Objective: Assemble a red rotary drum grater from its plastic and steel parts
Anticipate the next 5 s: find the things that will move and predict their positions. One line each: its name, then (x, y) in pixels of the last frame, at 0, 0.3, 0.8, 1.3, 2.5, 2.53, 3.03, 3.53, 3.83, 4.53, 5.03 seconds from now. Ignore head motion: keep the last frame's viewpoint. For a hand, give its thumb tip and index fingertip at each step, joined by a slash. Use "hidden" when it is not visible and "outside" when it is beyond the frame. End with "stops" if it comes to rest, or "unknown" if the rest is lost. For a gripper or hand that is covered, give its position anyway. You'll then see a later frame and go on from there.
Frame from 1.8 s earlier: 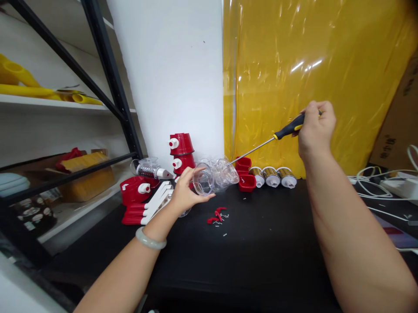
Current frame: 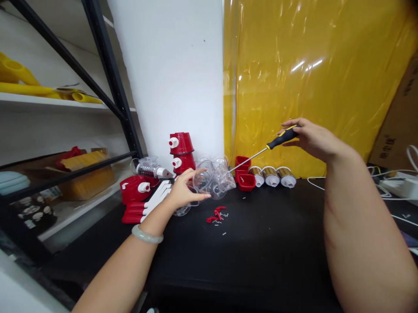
clear plastic grater housing: (214, 180) (213, 180) (213, 180) (212, 178) (211, 179) (211, 179) (214, 177) (226, 174) (252, 173) (276, 178) (267, 184)
black and yellow screwdriver: (269, 146) (266, 151) (265, 152) (262, 151) (259, 153) (259, 153) (284, 144) (282, 163) (289, 166) (301, 167) (267, 161)
left hand: (209, 196)/(206, 171) (209, 196)/(207, 171) (210, 197)/(208, 172) (208, 195)/(205, 171) (208, 195)/(204, 172) (208, 195)/(204, 172) (210, 191)/(205, 172) (231, 185)/(211, 168) (262, 187)/(237, 169) (291, 197)/(261, 174) (200, 182)/(197, 179)
right hand: (291, 127)/(285, 127) (287, 127)/(285, 130) (285, 133)/(285, 132) (278, 134)/(282, 134) (277, 133)/(271, 137) (276, 132)/(272, 135) (315, 122)/(305, 128) (283, 133)/(286, 142) (288, 135)/(294, 144) (283, 128)/(300, 143) (265, 125)/(274, 133)

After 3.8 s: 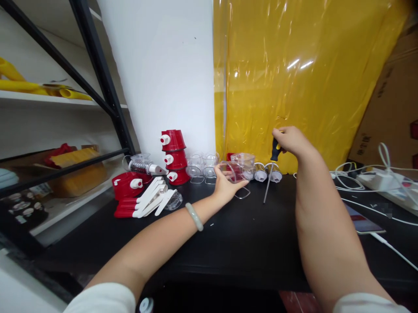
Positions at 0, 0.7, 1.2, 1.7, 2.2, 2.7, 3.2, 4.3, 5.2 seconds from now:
clear plastic grater housing: (237, 169) (261, 173) (253, 177) stops
black and yellow screwdriver: (273, 162) (281, 163) (249, 157) (226, 183) (237, 201) (241, 204) hidden hidden hidden
white crank handle with red grip: (145, 202) (145, 202) (145, 202) (153, 192) (151, 190) (170, 176) (196, 175) (190, 182) (197, 194)
small red plastic latch: hidden hidden hidden hidden hidden hidden (205, 207) (204, 184) (202, 186)
left hand: (248, 182)/(225, 165) (274, 191)/(249, 170) (190, 178)/(187, 175) (156, 197)/(152, 194) (153, 193)/(149, 190) (176, 176)/(174, 174) (202, 174)/(200, 178) (187, 174)/(200, 181) (199, 177)/(206, 188)
right hand: (272, 133)/(277, 142) (266, 127)/(281, 140) (246, 124)/(256, 131) (228, 181)/(243, 175) (247, 209)/(247, 200) (252, 211)/(249, 208) (215, 207)/(209, 209) (204, 187)/(199, 186) (206, 194)/(202, 195)

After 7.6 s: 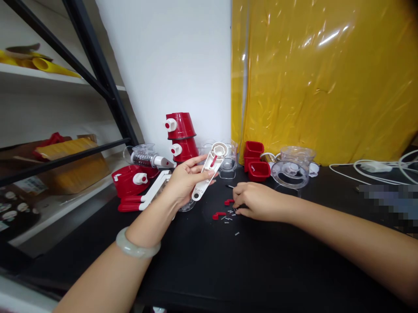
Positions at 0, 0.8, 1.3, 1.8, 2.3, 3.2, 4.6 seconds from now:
white crank handle with red grip: (209, 170) (217, 168) (214, 166) (221, 173) (224, 179) (225, 181) (232, 189)
small red plastic latch: (214, 161) (220, 165) (218, 166) (223, 172) (226, 173) (230, 173) (235, 179)
left hand: (217, 174)/(210, 157) (220, 177)/(214, 160) (218, 175)/(210, 158) (229, 181)/(215, 165) (232, 184)/(215, 163) (233, 188)/(219, 163) (236, 189)/(221, 165)
right hand: (238, 213)/(235, 212) (233, 210)/(232, 207) (233, 199)/(232, 201) (232, 185)/(236, 186) (233, 183)/(235, 185) (230, 185)/(234, 185) (237, 181)/(234, 153)

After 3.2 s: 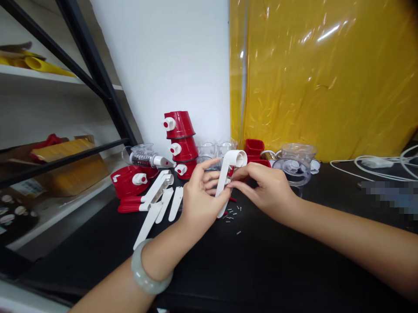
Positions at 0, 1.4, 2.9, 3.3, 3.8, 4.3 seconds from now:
white crank handle with red grip: (226, 180) (233, 188) (170, 146) (160, 147) (171, 150) (186, 157)
small red plastic latch: (231, 172) (236, 177) (165, 136) (154, 138) (166, 142) (177, 153)
flat white handle cover strip: (176, 203) (176, 203) (176, 203) (176, 203) (170, 199) (213, 148)
left hand: (234, 187)/(220, 162) (237, 188)/(221, 164) (170, 142)/(154, 136) (161, 142)/(156, 136) (171, 146)/(165, 142) (188, 153)/(177, 146)
right hand: (231, 184)/(235, 183) (238, 180)/(234, 152) (233, 186)/(221, 177) (181, 212)/(170, 207) (171, 215)/(176, 214) (239, 147)/(229, 143)

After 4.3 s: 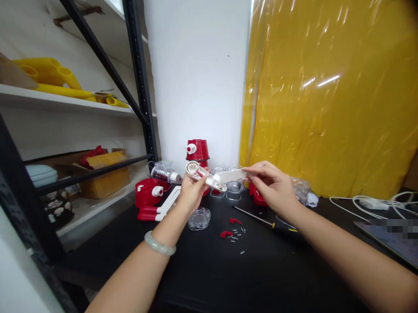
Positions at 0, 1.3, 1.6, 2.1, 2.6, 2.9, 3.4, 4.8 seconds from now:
white crank handle with red grip: (206, 177) (227, 197) (230, 200) (230, 200) (230, 200) (230, 201) (230, 201) (234, 207)
small red plastic latch: (200, 174) (229, 200) (231, 202) (232, 202) (231, 203) (232, 203) (231, 203) hidden
flat white handle cover strip: (231, 175) (243, 200) (242, 199) hidden hidden hidden hidden (242, 215)
left hand: (210, 175)/(200, 168) (243, 208)/(233, 194) (246, 212)/(235, 198) (246, 212)/(235, 199) (247, 212)/(234, 199) (247, 213)/(234, 198) stops
right hand: (250, 177)/(243, 173) (240, 210)/(231, 188) (239, 206)/(234, 189) (240, 208)/(239, 188) (240, 210)/(240, 189) (240, 211)/(241, 190) (240, 211)/(240, 190) (239, 202)/(233, 203)

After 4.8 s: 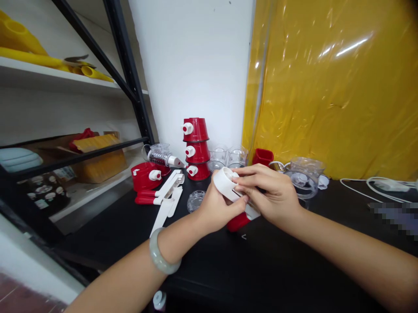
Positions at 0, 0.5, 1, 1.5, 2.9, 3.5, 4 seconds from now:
white crank handle with red grip: (234, 191) (222, 175) (218, 175) (220, 170) (223, 173) (203, 162) (233, 176)
flat white handle cover strip: (243, 199) (230, 175) (225, 174) (227, 172) (233, 176) (206, 171) (226, 179)
left hand: (246, 199)/(237, 180) (227, 169)/(225, 168) (222, 167)/(216, 165) (227, 169)/(224, 159) (239, 181)/(235, 169) (207, 154)/(209, 152) (238, 187)/(234, 179)
right hand: (239, 186)/(232, 186) (238, 194)/(233, 162) (238, 191)/(229, 179) (239, 191)/(233, 176) (235, 188)/(237, 191) (244, 203)/(242, 208) (250, 213)/(248, 215)

